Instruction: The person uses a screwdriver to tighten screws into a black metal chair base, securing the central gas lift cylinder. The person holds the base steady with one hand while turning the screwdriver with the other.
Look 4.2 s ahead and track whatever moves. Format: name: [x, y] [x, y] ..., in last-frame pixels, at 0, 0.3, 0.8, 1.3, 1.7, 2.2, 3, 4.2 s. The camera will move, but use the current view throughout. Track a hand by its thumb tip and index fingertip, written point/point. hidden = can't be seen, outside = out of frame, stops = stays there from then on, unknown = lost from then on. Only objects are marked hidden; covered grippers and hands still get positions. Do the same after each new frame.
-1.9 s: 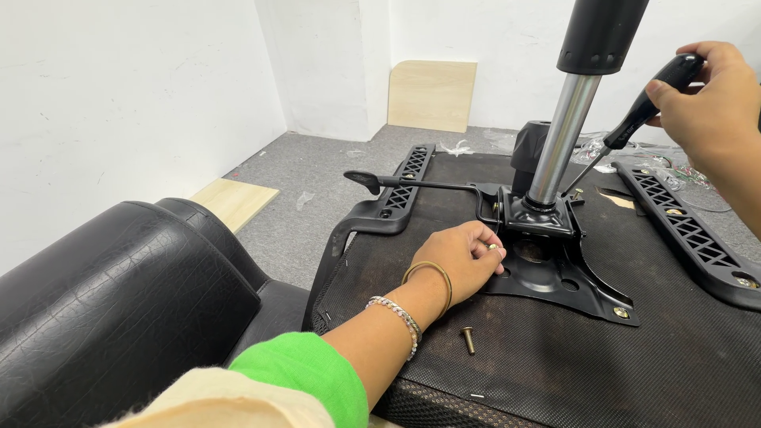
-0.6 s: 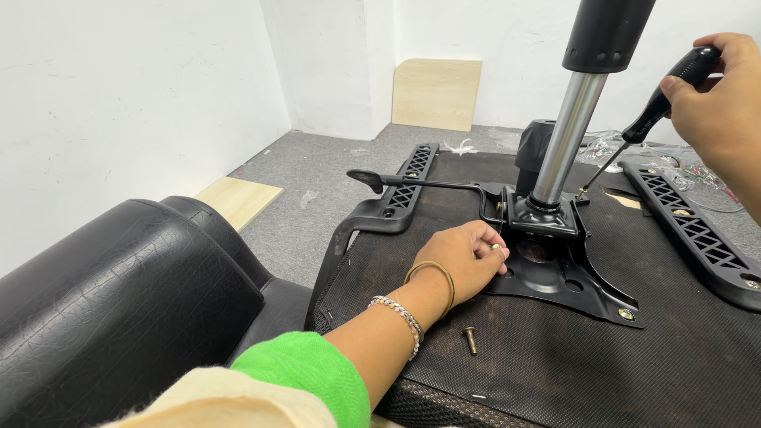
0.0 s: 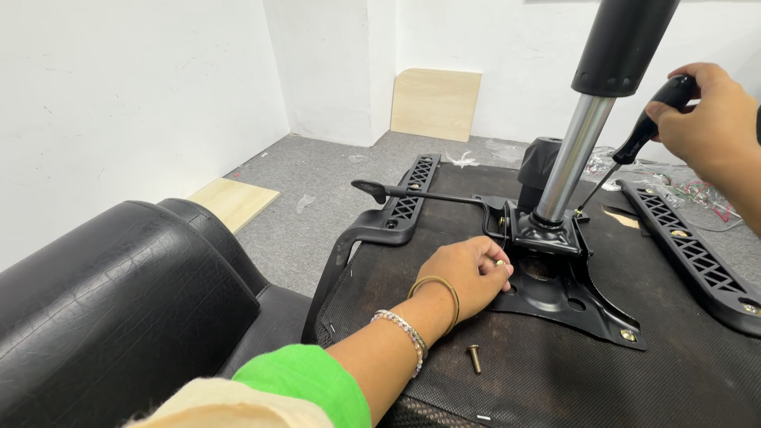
black-handled screwdriver: [636, 140] [628, 144] [629, 147] [630, 156] [595, 161] [607, 153] [611, 148] [603, 152]
brass bolt: [501, 264] [500, 266] [500, 266] [500, 269] [501, 269] [503, 274] [505, 281] [505, 281]
left hand: [507, 269]/[502, 272] [508, 272]/[503, 274] [507, 272]/[502, 275] [510, 274]/[503, 279] [510, 274]/[503, 279] [517, 287]/[508, 287] [600, 170]/[532, 122] [603, 155]/[568, 151]
right hand: [650, 111]/[674, 83] [641, 117]/[654, 88] [645, 119]/[664, 92] [640, 125]/[649, 110] [584, 114]/[577, 109] [606, 123]/[617, 99] [627, 118]/[625, 85] [599, 110]/[605, 80]

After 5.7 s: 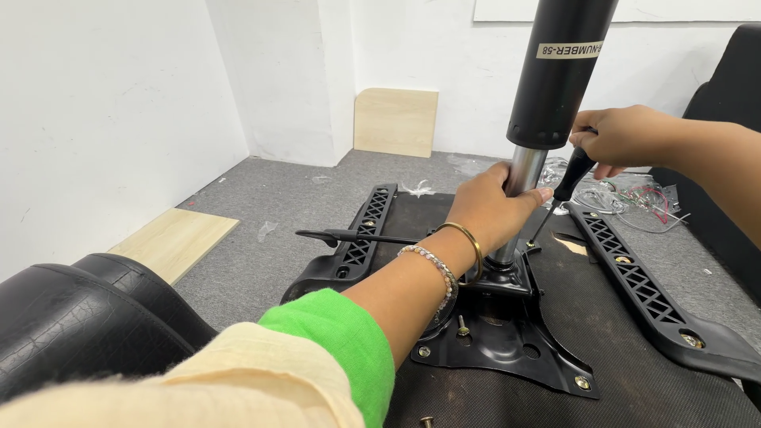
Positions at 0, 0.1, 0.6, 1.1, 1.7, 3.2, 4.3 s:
right hand: [575, 138]/[570, 138] [576, 142]/[577, 136] [589, 142]/[599, 126] [560, 125]/[568, 119] [556, 146]/[559, 128] [564, 128]/[562, 119] [583, 142]/[578, 128]

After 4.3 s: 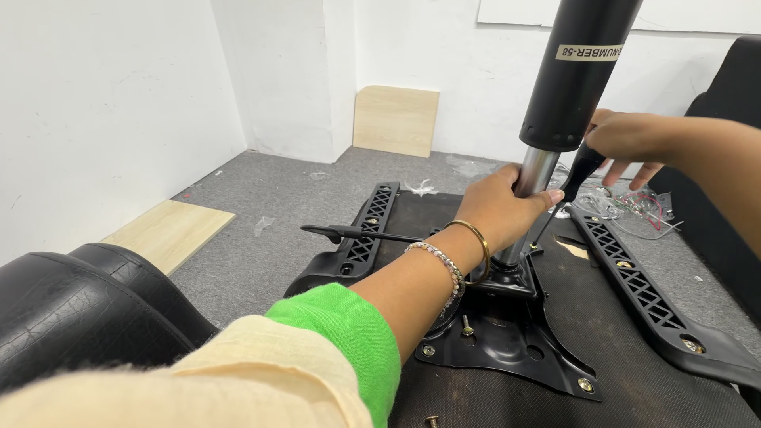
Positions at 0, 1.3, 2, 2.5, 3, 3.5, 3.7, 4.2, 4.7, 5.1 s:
right hand: [589, 148]/[585, 134] [564, 151]/[575, 149] [581, 136]/[589, 146] [617, 143]/[631, 148] [600, 138]/[595, 127] [591, 143]/[603, 136] [593, 134]/[599, 132] [595, 135]/[637, 152] [613, 129]/[603, 126] [609, 144]/[598, 146]

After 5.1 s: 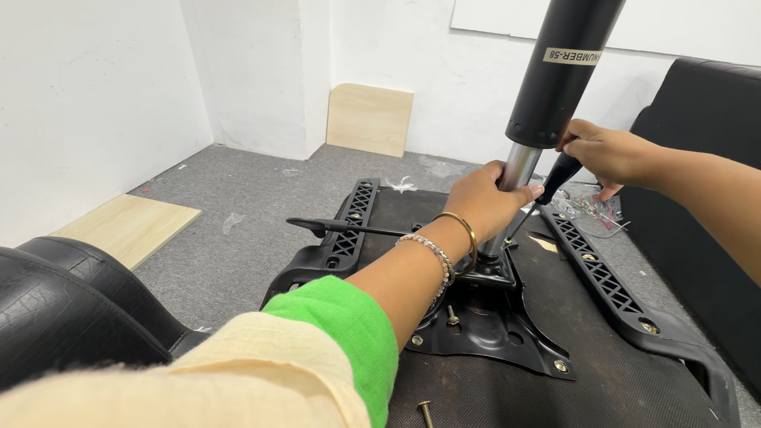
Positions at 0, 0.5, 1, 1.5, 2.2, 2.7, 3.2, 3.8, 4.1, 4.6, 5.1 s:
black-handled screwdriver: [554, 181] [548, 180] [548, 171] [551, 171] [559, 177] [558, 176] [562, 173] [560, 168] [567, 176] [562, 166] [564, 167]
right hand: [574, 147]/[563, 148] [561, 154]/[557, 135] [548, 134]/[550, 124] [562, 137]/[559, 129] [567, 139]/[575, 137] [577, 142]/[569, 131] [560, 135]/[572, 127] [564, 137]/[568, 134] [578, 140]/[610, 155] [567, 138]/[567, 145] [564, 135]/[567, 129]

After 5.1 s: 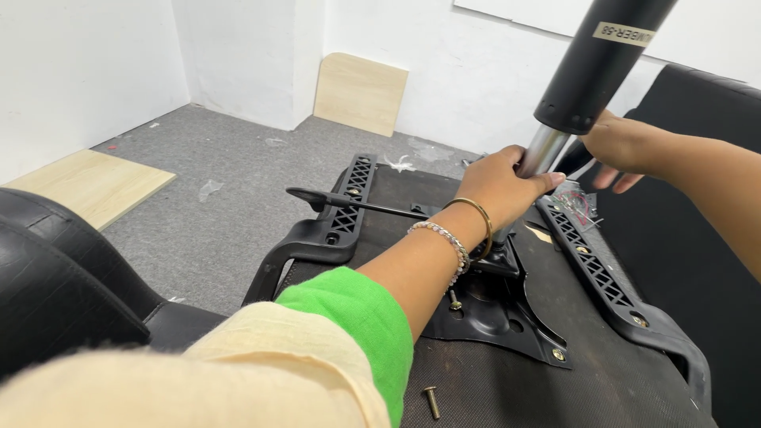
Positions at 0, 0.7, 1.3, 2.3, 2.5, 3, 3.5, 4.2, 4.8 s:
black-handled screwdriver: [568, 164] [569, 175] [566, 171] [568, 173] [560, 165] [564, 167] [597, 193] [647, 185] [622, 175]
left hand: [562, 181]/[528, 175] [563, 181]/[529, 176] [561, 182]/[527, 177] [563, 181]/[528, 174] [561, 182]/[528, 176] [562, 183]/[527, 176] [567, 186]/[534, 175] [466, 218]/[457, 206] [469, 311]/[469, 290]
right hand: [573, 131]/[574, 126] [589, 135]/[596, 138] [570, 142]/[575, 135] [598, 148]/[597, 143] [576, 145]/[571, 146] [563, 141]/[597, 165] [638, 160]/[659, 176] [742, 175]/[700, 189] [711, 123]/[672, 157]

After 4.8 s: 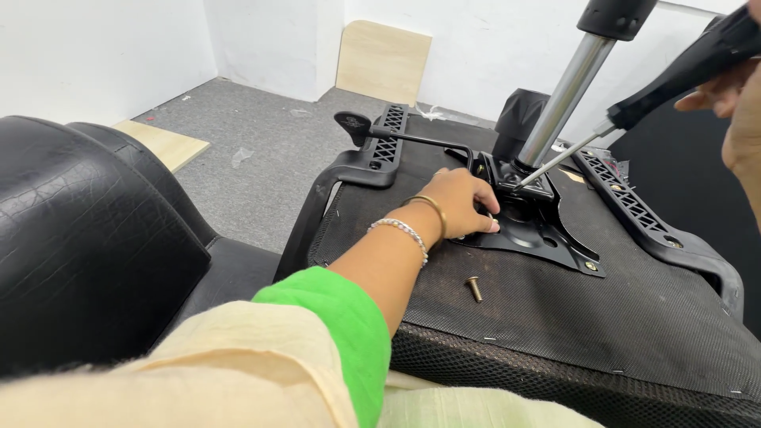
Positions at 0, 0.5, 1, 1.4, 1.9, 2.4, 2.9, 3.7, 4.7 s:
black-handled screwdriver: [642, 103] [603, 108] [593, 107] [569, 107] [542, 113] [537, 122] [604, 156] [588, 154] [590, 155]
left hand: [495, 231]/[494, 214] [500, 203]/[498, 195] [466, 141]/[464, 139] [452, 116]/[453, 107] [428, 146]/[426, 154] [442, 154]/[440, 159] [444, 155]/[445, 155] [435, 140]/[428, 144] [438, 167]/[444, 156]
right hand: [731, 40]/[692, 81] [695, 32]/[664, 83] [682, 35]/[652, 87] [628, 27]/[622, 60] [581, 46]/[577, 61] [575, 58]/[571, 71] [593, 72]/[615, 60] [554, 73]/[580, 66] [567, 75]/[563, 85]

